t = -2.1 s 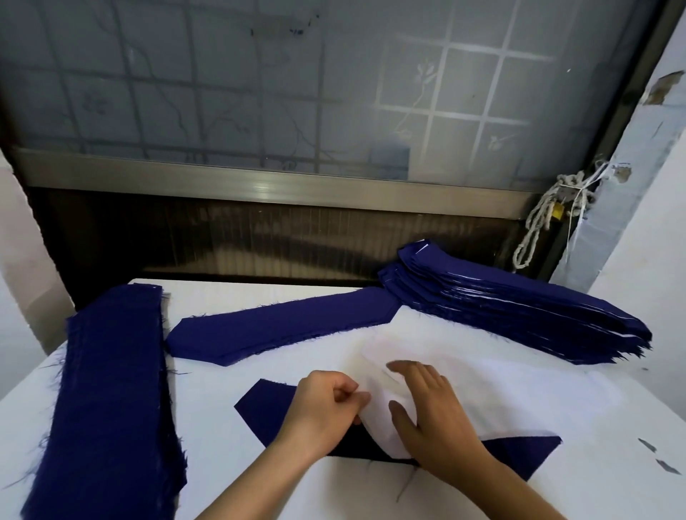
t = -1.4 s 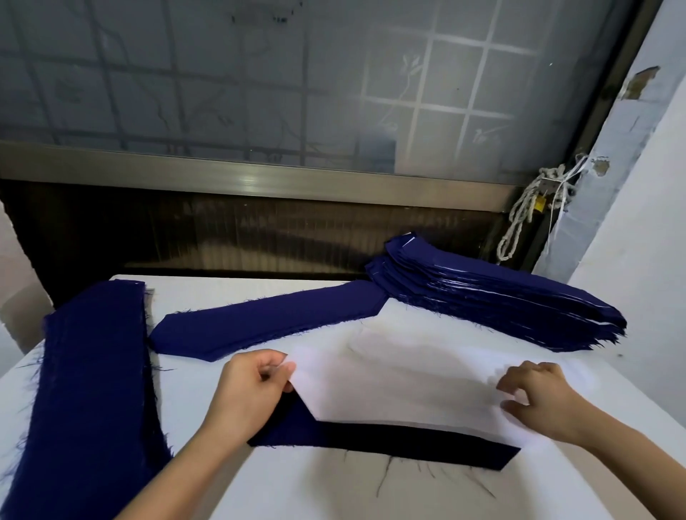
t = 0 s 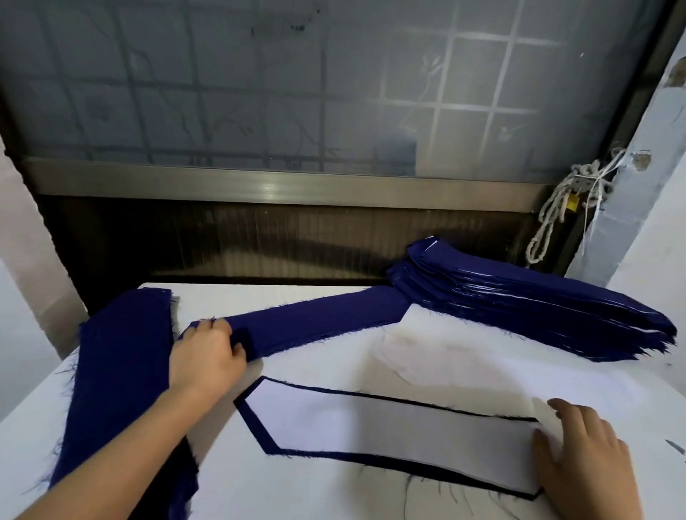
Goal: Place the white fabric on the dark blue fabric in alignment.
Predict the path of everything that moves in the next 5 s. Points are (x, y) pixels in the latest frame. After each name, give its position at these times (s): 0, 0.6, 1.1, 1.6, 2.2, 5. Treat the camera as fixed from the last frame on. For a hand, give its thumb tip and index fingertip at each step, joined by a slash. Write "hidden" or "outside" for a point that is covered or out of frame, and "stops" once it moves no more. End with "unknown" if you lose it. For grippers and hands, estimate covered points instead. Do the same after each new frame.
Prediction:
dark blue fabric piece: (300, 322) (305, 323) (307, 322) (384, 333) (405, 416) (85, 406)
left hand: (237, 342)/(226, 332) (224, 335)/(219, 343) (231, 324)/(225, 298) (358, 433)/(381, 421) (272, 347)/(269, 360) (202, 308)/(198, 297)
right hand: (545, 459)/(555, 420) (541, 466)/(546, 428) (538, 435)/(551, 421) (368, 412)/(356, 377) (547, 406)/(551, 390) (298, 452)/(287, 467)

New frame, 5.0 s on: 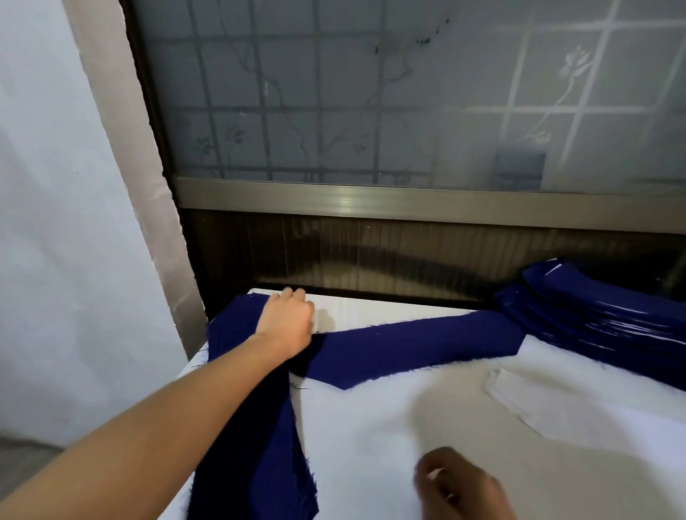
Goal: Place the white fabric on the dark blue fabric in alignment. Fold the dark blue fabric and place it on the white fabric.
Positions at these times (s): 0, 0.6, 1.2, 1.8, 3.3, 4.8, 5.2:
dark blue fabric piece: (255, 423) (287, 434) stops
dark blue fabric piece: (407, 346) (432, 348) (463, 369) (544, 497) (575, 519) stops
white fabric piece: (600, 423) (600, 423) (600, 423) (600, 423) outside outside (682, 449)
left hand: (310, 320)/(306, 308) (342, 360)/(336, 365) (430, 420)/(437, 394) (429, 429)/(429, 426) (402, 440)/(402, 424) (404, 439)/(405, 434) (404, 440)/(404, 433)
right hand: (420, 495)/(415, 513) (537, 488)/(536, 487) (525, 502)/(524, 446) (677, 497)/(667, 488) (561, 400)/(550, 406) (534, 405)/(539, 410) (534, 412)/(544, 416)

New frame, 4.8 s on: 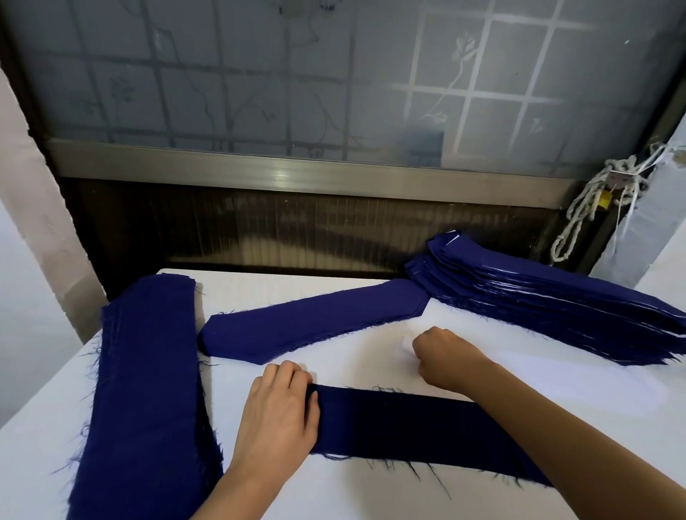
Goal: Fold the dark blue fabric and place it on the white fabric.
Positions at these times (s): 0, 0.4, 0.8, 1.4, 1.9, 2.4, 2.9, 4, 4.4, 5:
white fabric piece: (531, 375) (529, 375) (529, 376) (526, 370) (507, 382) (468, 386) (424, 374) (425, 442) stops
white fabric piece: hidden hidden hidden hidden hidden hidden hidden (507, 383) (507, 383) (531, 378)
left hand: (313, 398)/(313, 394) (313, 399)/(312, 393) (313, 398)/(312, 391) (351, 380)/(346, 379) (403, 371)/(385, 383) (403, 369)/(400, 391) (302, 348)/(302, 360) (284, 394)/(282, 384) (288, 402)/(284, 389) (289, 405)/(285, 401)
right hand: (428, 356)/(430, 359) (429, 362)/(436, 364) (443, 353)/(441, 366) (440, 342)/(441, 351) (442, 370)/(438, 349) (438, 366)/(432, 356) (546, 376)/(538, 377) (575, 448)/(572, 416) (525, 386)/(517, 365) (438, 346)/(437, 340)

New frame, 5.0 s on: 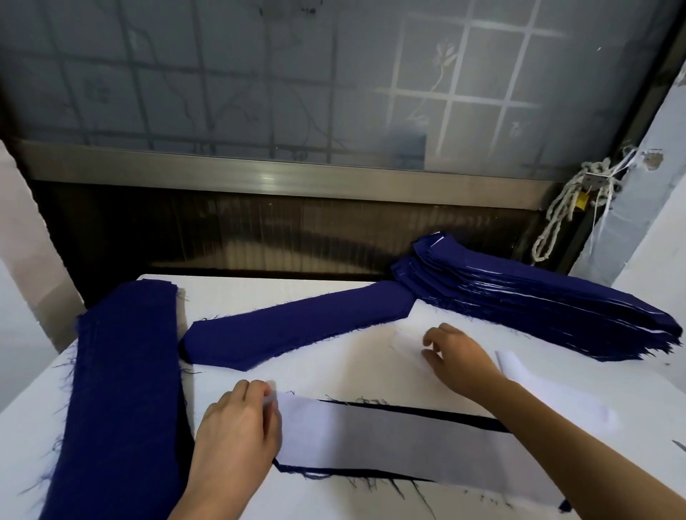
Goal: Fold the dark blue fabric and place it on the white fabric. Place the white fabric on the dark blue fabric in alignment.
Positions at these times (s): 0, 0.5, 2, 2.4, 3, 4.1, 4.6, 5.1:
white fabric piece: (512, 377) (506, 373) (515, 371) (526, 371) (503, 374) (448, 316) (387, 388) (400, 413)
left hand: (273, 411)/(269, 408) (275, 412)/(271, 401) (275, 419)/(270, 404) (287, 397)/(279, 378) (394, 329)/(396, 342) (329, 271)/(333, 277) (286, 296)/(293, 302) (338, 298)/(346, 299)
right hand: (423, 348)/(422, 342) (424, 344)/(419, 353) (428, 343)/(439, 348) (451, 320)/(451, 326) (434, 381)/(442, 351) (560, 339)/(559, 335) (582, 338)/(581, 333) (370, 375)/(371, 370)

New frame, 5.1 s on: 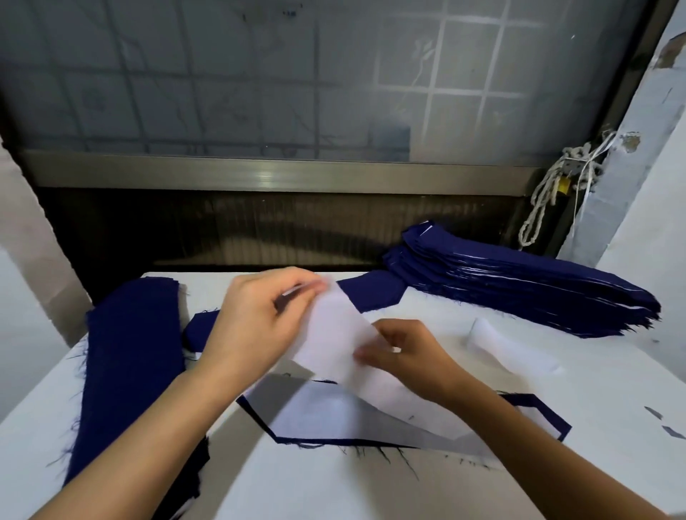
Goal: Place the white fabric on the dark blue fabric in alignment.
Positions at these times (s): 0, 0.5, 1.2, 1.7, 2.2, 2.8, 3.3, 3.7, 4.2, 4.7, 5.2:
white fabric piece: (370, 375) (397, 397) (390, 416) (390, 416) (390, 416) (390, 416) (304, 353) (233, 301) (141, 234) hidden hidden
dark blue fabric piece: (359, 292) (359, 292) (305, 306) (308, 305) (334, 311) (388, 391) (398, 418) (395, 417) (215, 369) (139, 388) (132, 369)
left hand: (319, 282)/(327, 283) (261, 352)/(249, 380) (230, 320)/(218, 324) (244, 326)/(241, 333) (328, 368)/(342, 339) (263, 349)/(261, 360) (273, 369)/(252, 365) (275, 388)/(257, 393) (132, 259)/(142, 258) (176, 267)/(171, 256) (224, 330)/(228, 337)
right hand: (355, 353)/(355, 348) (509, 385)/(505, 382) (533, 426)/(523, 397) (532, 430)/(521, 399) (399, 385)/(399, 332) (513, 372)/(513, 372) (527, 391)/(558, 405) (510, 413)/(521, 409) (313, 450)/(318, 438) (231, 452)/(230, 450) (403, 372)/(411, 343)

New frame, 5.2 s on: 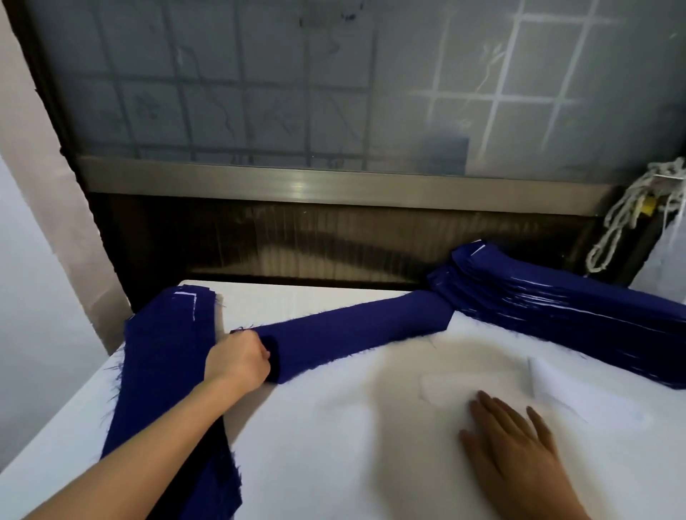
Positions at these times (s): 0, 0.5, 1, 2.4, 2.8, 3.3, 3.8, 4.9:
dark blue fabric piece: (348, 331) (347, 338) (349, 340) (478, 483) (485, 511) outside stops
white fabric piece: (533, 391) (533, 391) (533, 391) (533, 391) (533, 391) (528, 370) (485, 408) (488, 507)
left hand: (260, 350)/(264, 357) (296, 376)/(293, 368) (310, 379)/(295, 340) (319, 385)/(329, 396) (324, 425)/(319, 391) (329, 434)/(330, 406) (376, 391)/(375, 391) (320, 421)/(286, 444)
right hand: (461, 419)/(466, 382) (447, 390)/(460, 359) (448, 395)/(458, 376) (565, 499)/(560, 452) (560, 430)/(556, 414) (451, 365)/(453, 371) (385, 402)/(381, 399) (609, 474)/(598, 454)

